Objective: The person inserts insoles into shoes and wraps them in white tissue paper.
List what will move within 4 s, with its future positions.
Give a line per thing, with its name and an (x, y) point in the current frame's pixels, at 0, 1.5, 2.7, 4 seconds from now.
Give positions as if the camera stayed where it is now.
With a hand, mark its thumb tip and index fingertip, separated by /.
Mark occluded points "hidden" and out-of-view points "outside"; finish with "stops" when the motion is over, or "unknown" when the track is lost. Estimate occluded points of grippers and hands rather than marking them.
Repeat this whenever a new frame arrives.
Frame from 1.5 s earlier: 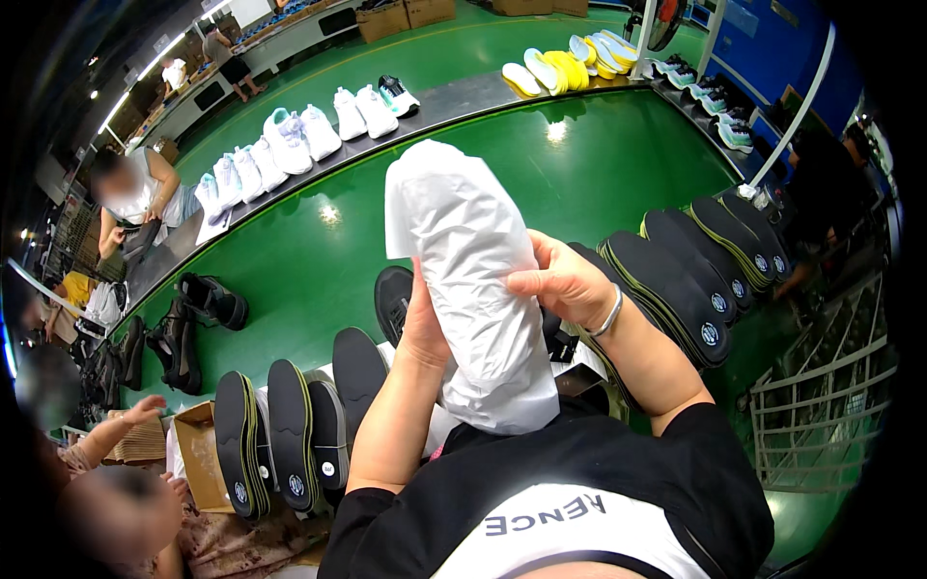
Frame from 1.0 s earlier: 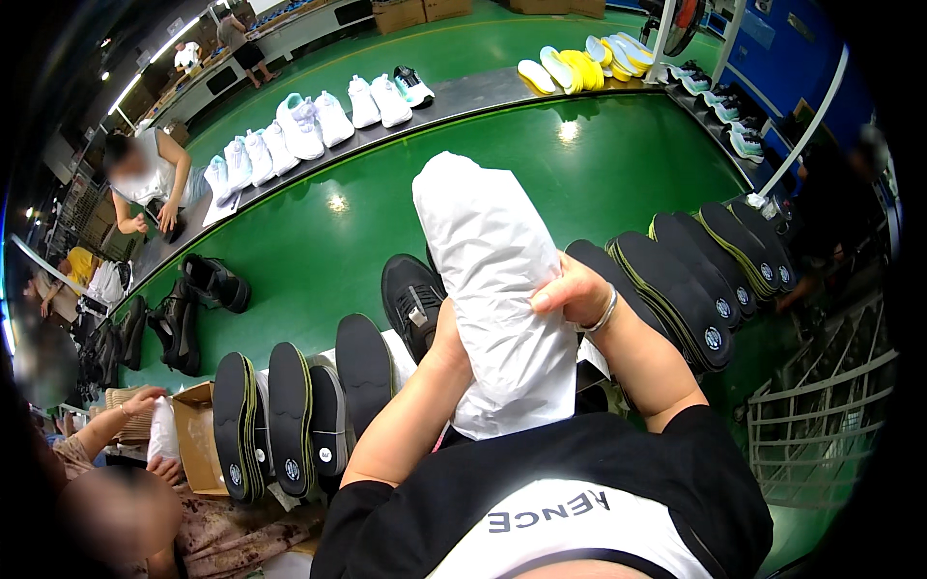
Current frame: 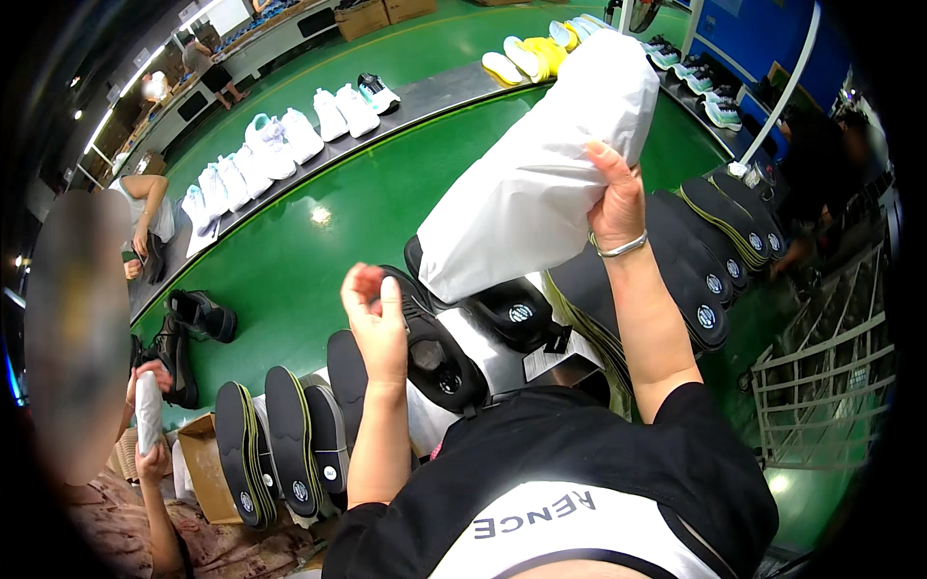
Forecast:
white tissue paper shoe stuffing: (539, 181) (474, 235) (445, 231) (438, 287)
left hand: (399, 283)/(369, 265) (408, 268)/(452, 248) (405, 276)/(446, 248) (363, 257)/(418, 222)
right hand: (591, 150)/(582, 130) (511, 286)/(473, 232) (499, 265)/(473, 239) (488, 253)/(447, 272)

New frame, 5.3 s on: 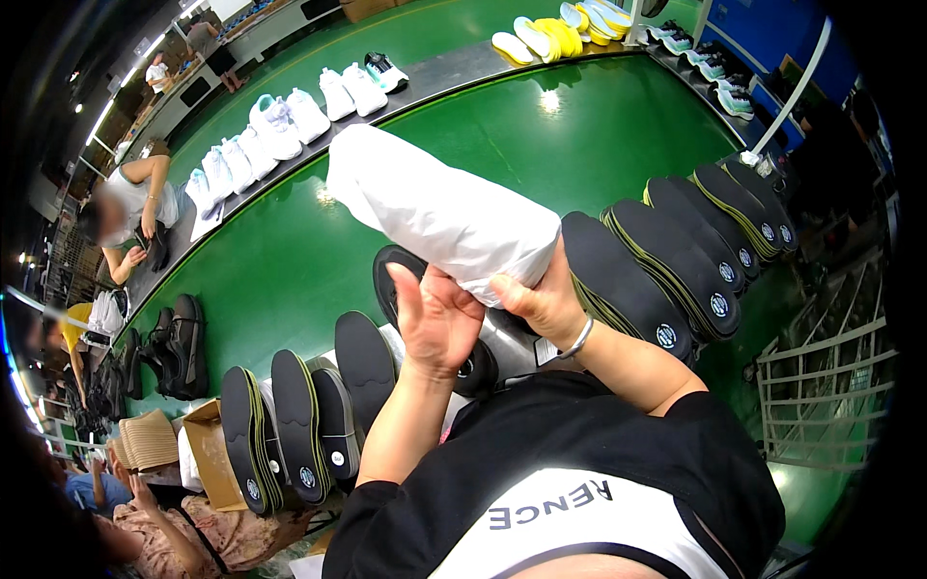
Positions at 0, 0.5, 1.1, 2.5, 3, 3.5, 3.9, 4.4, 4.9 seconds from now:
white tissue paper shoe stuffing: (446, 214) (434, 210) (458, 257) (522, 281) hidden hidden hidden hidden hidden
black sneaker with hang tag: hidden hidden hidden (470, 254) (455, 255) (460, 254) (476, 259) (458, 259) (483, 269)
left hand: (409, 261)/(466, 227) (420, 252)/(449, 222) (366, 227)/(397, 200) (497, 249)/(492, 241) (510, 256)/(506, 244) (513, 265)/(509, 255) (495, 290)/(469, 248) (525, 251)/(529, 222) (505, 262)/(496, 239)
right hand: (492, 286)/(512, 215) (470, 289)/(509, 206) (510, 331)/(538, 236) (532, 309)/(535, 248) (529, 280)/(536, 267) (506, 333)/(493, 302) (516, 317)/(532, 303) (519, 270)/(510, 228) (559, 297)/(551, 294)

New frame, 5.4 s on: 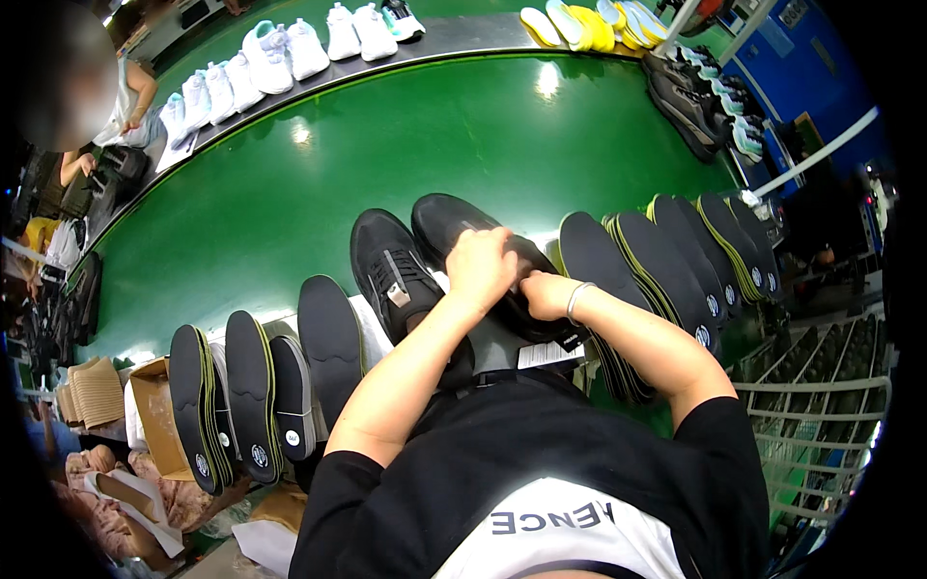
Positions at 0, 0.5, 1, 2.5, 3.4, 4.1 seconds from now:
black sneaker with hang tag: (478, 253) (482, 256) (483, 258) (484, 262) (492, 269) (500, 279)
left hand: (509, 252)/(505, 235) (504, 248)/(503, 234) (503, 251)/(501, 236) (503, 259)/(505, 241) (505, 267)/(508, 250) (499, 303)/(478, 252)
right hand: (532, 304)/(528, 298) (519, 296)/(520, 297) (516, 273)/(508, 265) (538, 248)/(512, 261) (545, 266)/(518, 274) (561, 282)/(555, 276)

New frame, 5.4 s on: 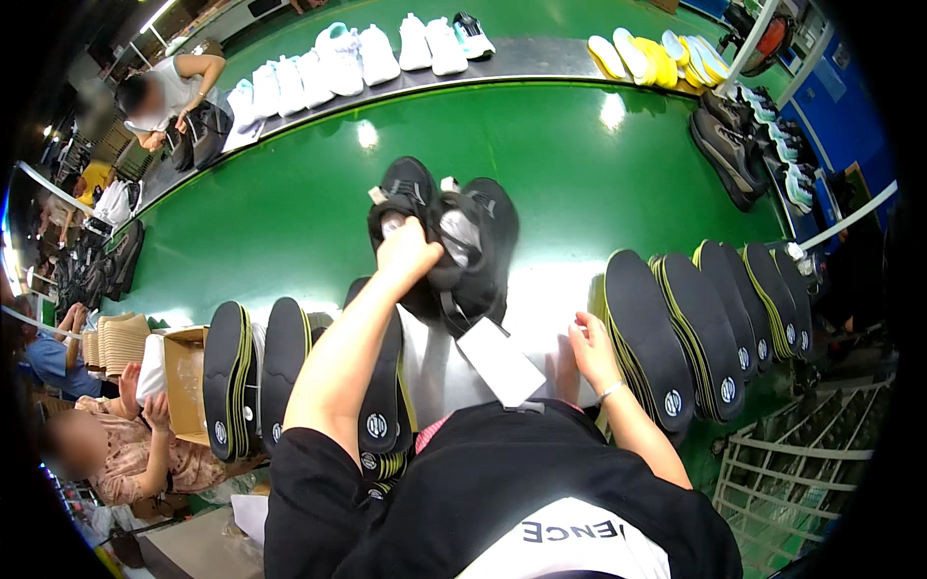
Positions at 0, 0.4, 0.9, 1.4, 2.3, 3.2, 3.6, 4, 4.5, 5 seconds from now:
white tissue paper shoe stuffing: (459, 236) (383, 178) (340, 193) stops
black sneaker: (403, 224) (333, 175) (299, 201) stops
black sneaker with hang tag: (475, 253) (392, 189) (350, 201) stops
brown and black sneaker: (727, 159) (727, 159) (727, 159) (727, 159) (727, 159) (727, 159) (727, 159) (716, 145) (652, 169) (490, 304)
left hand: (433, 246)/(412, 231) (375, 202)/(352, 189) (487, 282)/(472, 259) (478, 385)/(473, 364) (464, 376)/(458, 362) (489, 360)/(456, 325) (504, 373)/(455, 330) (499, 380)/(457, 337) (505, 359)/(458, 323) (508, 330)/(473, 281)
right hand: (568, 329)/(575, 315) (546, 353)/(557, 330) (561, 321)/(561, 324) (540, 340)/(548, 319) (526, 343)/(522, 327) (709, 203)/(701, 193) (742, 208)/(757, 185) (738, 199)/(739, 193) (652, 181)/(653, 174) (507, 392)/(517, 374)

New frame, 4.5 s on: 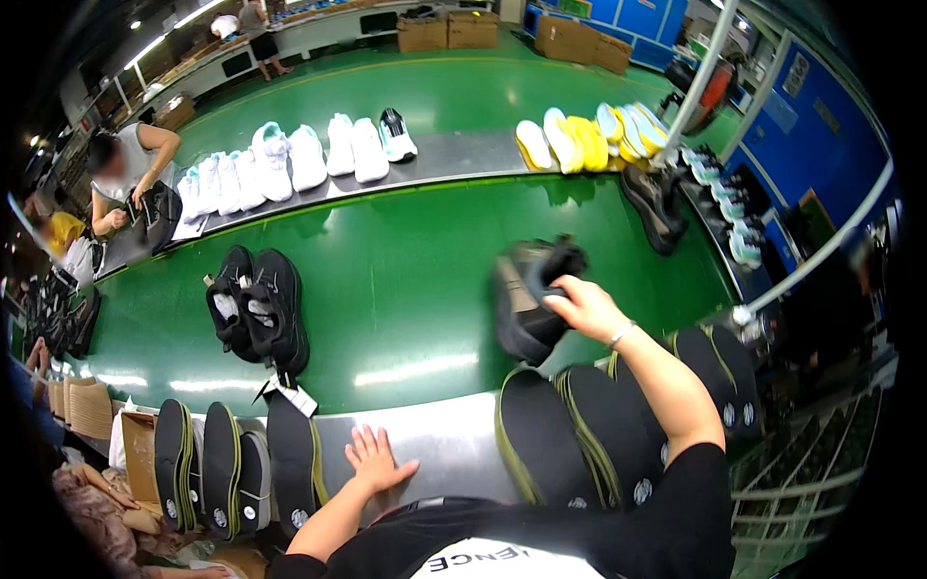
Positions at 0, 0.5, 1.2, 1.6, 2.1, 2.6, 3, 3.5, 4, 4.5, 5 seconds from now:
brown and black sneaker: (533, 301) (370, 436) (381, 440) (385, 439) (387, 436) (379, 436) (387, 429) (389, 421) (387, 509) stops
black insole with green underside: (293, 460) (293, 460) (293, 460) (293, 460) (293, 460) (293, 460) (293, 460) (294, 461) (328, 455) (560, 463) (528, 501)
black insole with green underside: hidden hidden hidden hidden hidden hidden hidden hidden (266, 493) (300, 467) (285, 444)
left hand: (417, 466)/(374, 430) (401, 450)/(362, 411) (375, 408)/(364, 373) (383, 393)/(377, 364) (386, 392)/(379, 364) (375, 420)/(354, 390) (317, 496)/(275, 464) (325, 500)/(294, 478) (368, 525)/(297, 481) (317, 494)/(279, 471) (321, 501)/(310, 467)
right hand: (546, 302)/(552, 290) (400, 504)/(409, 489) (396, 406)/(396, 405) (396, 396)/(400, 394) (397, 395)/(401, 393) (397, 417)/(408, 391) (425, 444)/(428, 399) (428, 433)/(426, 392) (356, 490)/(364, 440) (580, 456)/(584, 431) (467, 472)/(467, 441)

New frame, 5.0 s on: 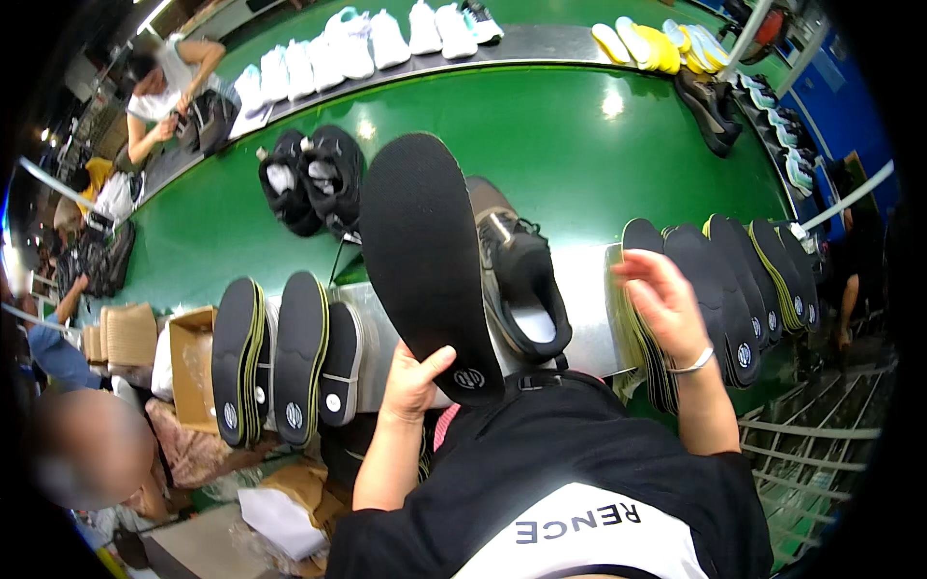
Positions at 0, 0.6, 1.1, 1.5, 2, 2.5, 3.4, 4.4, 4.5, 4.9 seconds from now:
black insole with green underside: (427, 268) (477, 253) (492, 266) (489, 271) (504, 213) (599, 272) (583, 327) hidden hidden hidden
left hand: (453, 353)/(440, 311) (461, 300)/(454, 263) (474, 309)/(468, 271) (473, 311)/(463, 270) (498, 263)/(534, 225) (537, 231)/(534, 215) (516, 225)/(509, 217) (514, 231)/(510, 223) stops
right hand: (633, 287)/(629, 254) (516, 245)/(525, 203) (523, 258)/(529, 201) (516, 259)/(525, 192) (530, 308)/(556, 229) (637, 289)/(628, 273) (533, 293)/(545, 289) (548, 312)/(553, 310) stops

